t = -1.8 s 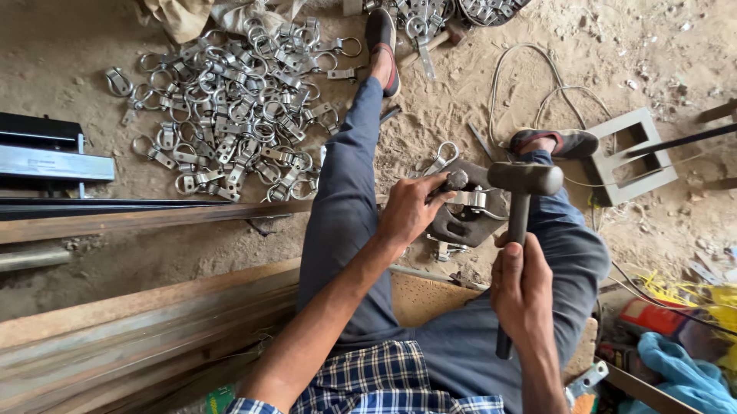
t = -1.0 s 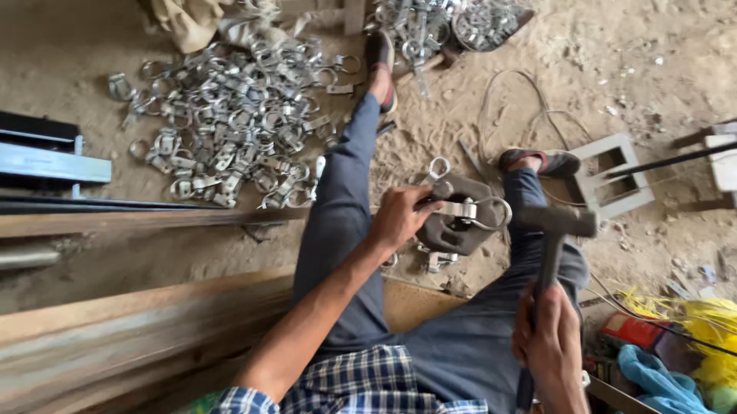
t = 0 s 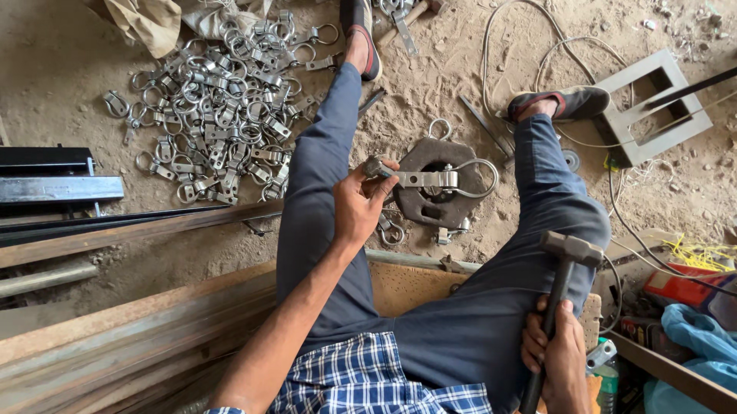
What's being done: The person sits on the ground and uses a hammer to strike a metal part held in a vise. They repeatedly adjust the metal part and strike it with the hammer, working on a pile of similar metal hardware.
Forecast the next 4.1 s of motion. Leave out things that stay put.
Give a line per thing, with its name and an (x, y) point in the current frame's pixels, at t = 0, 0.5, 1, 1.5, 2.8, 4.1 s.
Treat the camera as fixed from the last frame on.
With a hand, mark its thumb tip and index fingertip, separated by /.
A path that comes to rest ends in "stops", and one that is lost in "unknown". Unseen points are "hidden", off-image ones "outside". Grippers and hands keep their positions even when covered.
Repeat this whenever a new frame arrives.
steel hammer: (561, 283) (538, 287) (691, 272) (538, 251) (535, 275) (538, 263)
steel punch: (379, 169) (407, 170) (411, 174) (404, 172) (395, 163) (319, 171)
metal strap with ring: (447, 179) (447, 180) (437, 185) (432, 185) (438, 174) (430, 182)
left hand: (397, 178)/(395, 168) (413, 183)/(410, 167) (413, 184)/(409, 163) (409, 181)/(403, 163) (405, 176)/(401, 163) (326, 168)/(336, 167)
right hand: (566, 301)/(537, 307) (549, 304)/(517, 310) (561, 305)/(557, 294) (538, 281)/(521, 293) (542, 293)/(519, 302) (542, 280)/(519, 284)

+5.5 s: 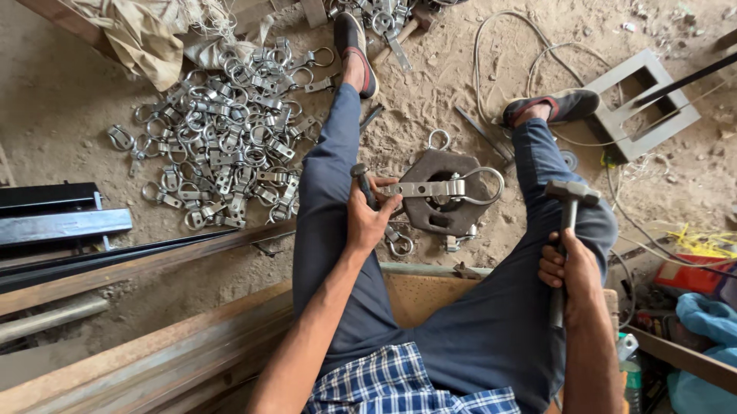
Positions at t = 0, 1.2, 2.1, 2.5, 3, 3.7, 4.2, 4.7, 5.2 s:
steel hammer: (568, 224) (566, 219) (564, 219) (566, 220) (610, 249) (585, 317) (574, 265) (581, 250) (558, 250)
steel punch: (365, 186) (359, 190) (359, 187) (358, 189) (349, 190) (328, 235) (376, 184) (391, 177) (399, 193)
left hand: (401, 195)/(378, 191) (373, 183)/(371, 195) (376, 207)/(371, 195) (374, 207)/(370, 196) (371, 200)/(364, 196) (353, 247)/(349, 234) (395, 185)/(391, 181) (414, 178)/(405, 171) (415, 194)/(410, 181)
right hand: (567, 231)/(554, 241) (567, 218)/(555, 231) (570, 218)/(553, 232) (570, 220)/(554, 234) (600, 264)/(585, 270) (574, 334)/(556, 332) (561, 289)/(545, 290) (569, 272)/(552, 274) (555, 272)/(533, 282)

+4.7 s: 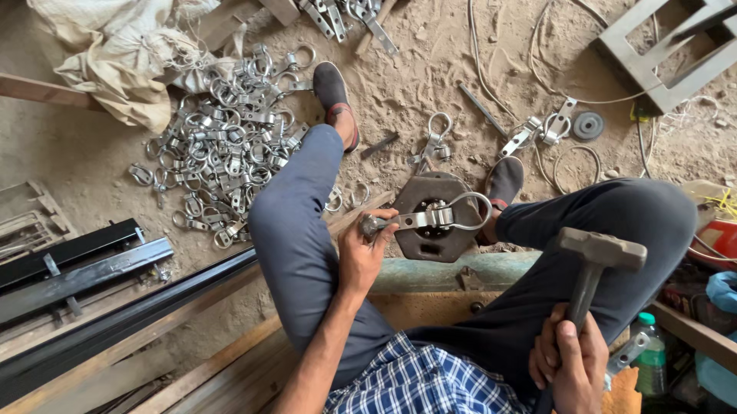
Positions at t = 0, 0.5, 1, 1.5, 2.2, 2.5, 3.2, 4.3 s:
steel hammer: (583, 294) (557, 297) (632, 386) (486, 302) (531, 306) (551, 286) (510, 292) (509, 296)
steel punch: (374, 225) (386, 238) (411, 234) (407, 235) (317, 307) (323, 301) (324, 310) (324, 303)
metal strap with ring: (439, 216) (431, 226) (446, 231) (435, 239) (420, 247) stops
left hand: (397, 226)/(389, 215) (402, 238)/(396, 224) (413, 239)/(411, 219) (411, 240)/(407, 222) (337, 312)/(338, 298) (338, 302)/(330, 288) (333, 305)/(321, 294) (335, 300)/(322, 291)
right hand: (568, 321)/(551, 318) (552, 324)/(531, 328) (516, 386)/(512, 359) (492, 328)/(488, 347) (534, 335)/(526, 339) (557, 316)/(544, 319) (510, 331)/(514, 300) (505, 328)/(513, 299)

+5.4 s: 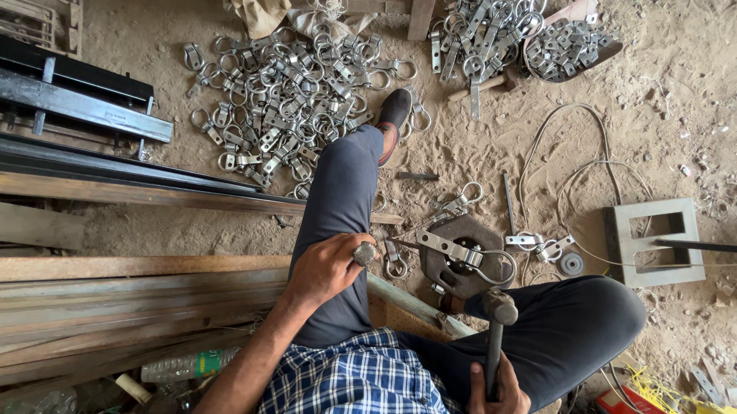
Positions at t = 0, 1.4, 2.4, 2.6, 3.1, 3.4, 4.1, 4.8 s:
steel hammer: (494, 340) outside (573, 391) outside outside outside (558, 396) (505, 342)
steel punch: (363, 255) (452, 224) (449, 240) (453, 236) (425, 230) (433, 231) (438, 230) (454, 233)
metal strap with ring: (468, 255) (503, 255) (476, 259) (479, 256) (484, 254) (490, 254) stops
left hand: (371, 257)/(368, 243) (470, 238)/(465, 230) (457, 255)/(454, 238) (457, 253)/(454, 233) (443, 242)/(444, 234) (454, 241)/(454, 233) (458, 242)/(453, 234) (461, 247)/(459, 228)
right hand: (477, 363)/(495, 343) outside outside/(531, 406) (555, 381)/(515, 364) outside outside outside (492, 372)/(478, 373)

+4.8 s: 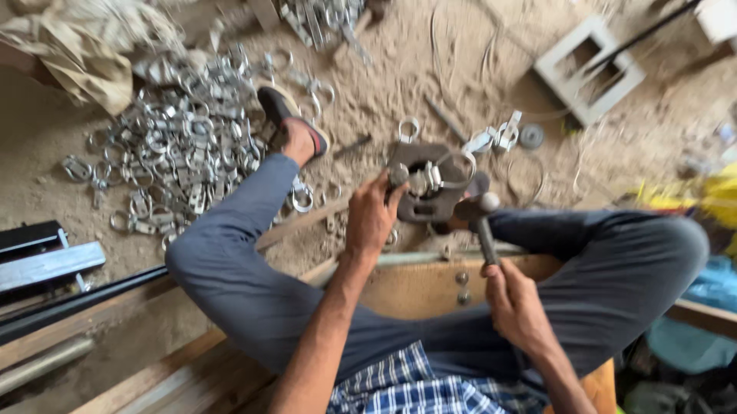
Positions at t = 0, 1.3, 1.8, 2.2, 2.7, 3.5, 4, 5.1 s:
steel hammer: (486, 239) (551, 257) (533, 251) (519, 260) (520, 257) (475, 247) (429, 210) (518, 262)
steel punch: (395, 179) (388, 179) (387, 186) (344, 195) (361, 190) (385, 189) (385, 191) (367, 190)
metal strap with ring: (433, 176) (437, 173) (424, 184) (419, 176) (422, 174) (418, 183) (416, 192) (421, 171)
left hand: (406, 187)/(397, 173) (404, 183)/(394, 187) (397, 191)/(389, 185) (367, 191)/(363, 182) (383, 189)/(379, 183) (396, 196)/(386, 182) (399, 197)/(388, 183) (388, 189)/(382, 183)
right hand: (490, 268)/(481, 278) (536, 284)/(531, 293) (530, 263)/(527, 278) (520, 277)/(512, 294) (521, 274)/(511, 291) (480, 269)/(474, 285) (457, 243)/(455, 240) (533, 287)/(508, 301)

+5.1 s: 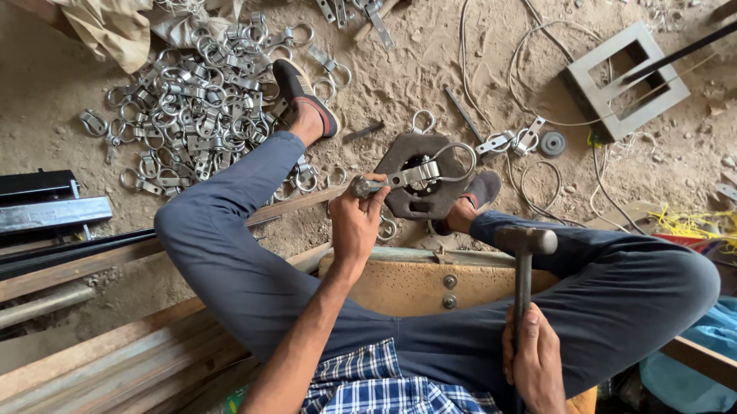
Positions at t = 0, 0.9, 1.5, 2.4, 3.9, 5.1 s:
steel hammer: (523, 279) (715, 382) (550, 276) (583, 296) (577, 308) (575, 298)
steel punch: (367, 186) (394, 182) (357, 186) (376, 178) (345, 192) (353, 174)
left hand: (389, 187)/(384, 180) (396, 191)/(387, 173) (378, 191)/(376, 187) (396, 182)/(386, 174) (370, 196)/(367, 196) (374, 177)/(369, 170)
right hand: (534, 308)/(506, 319) (672, 331)/(631, 327) (553, 311)/(529, 325) (591, 328)/(557, 334) (578, 339)/(553, 352) (576, 327)/(555, 342)

